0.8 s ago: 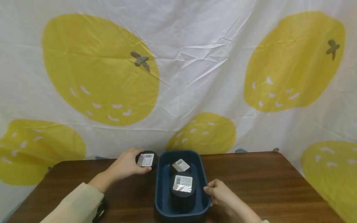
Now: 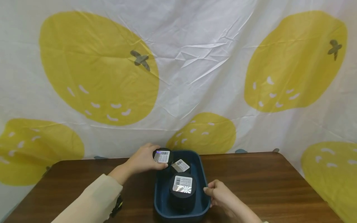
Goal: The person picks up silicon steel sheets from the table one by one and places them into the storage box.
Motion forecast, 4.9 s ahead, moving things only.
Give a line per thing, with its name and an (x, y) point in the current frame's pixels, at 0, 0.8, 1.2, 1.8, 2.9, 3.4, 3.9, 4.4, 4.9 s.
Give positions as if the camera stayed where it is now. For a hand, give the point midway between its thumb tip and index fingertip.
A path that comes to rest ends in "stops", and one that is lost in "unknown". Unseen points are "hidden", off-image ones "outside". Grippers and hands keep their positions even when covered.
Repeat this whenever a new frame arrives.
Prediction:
black round disc with label: (162, 157) (174, 158) (179, 159) (181, 163) stops
left hand: (163, 153) (173, 154) (178, 155) (180, 158) (179, 159) (177, 155) (169, 154) (159, 157) (148, 160)

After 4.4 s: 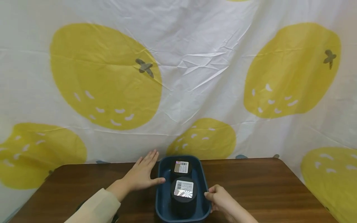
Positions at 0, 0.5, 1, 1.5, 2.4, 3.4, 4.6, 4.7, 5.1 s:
black round disc with label: hidden hidden hidden (92, 211) (92, 211) (90, 211) (98, 202) (100, 197) (111, 189)
left hand: (160, 162) (150, 164) (140, 169) (127, 174) (105, 193) (93, 203) (103, 193) (105, 190) (115, 182)

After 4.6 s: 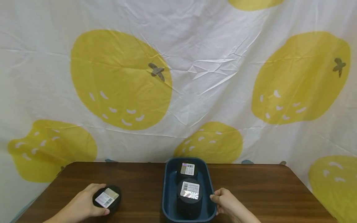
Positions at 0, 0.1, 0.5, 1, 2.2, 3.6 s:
black round disc with label: (107, 198) (109, 194) (120, 186) (130, 180) (163, 164) (188, 165)
left hand: (111, 191) (113, 188) (124, 180) (133, 174) (163, 159) (186, 162)

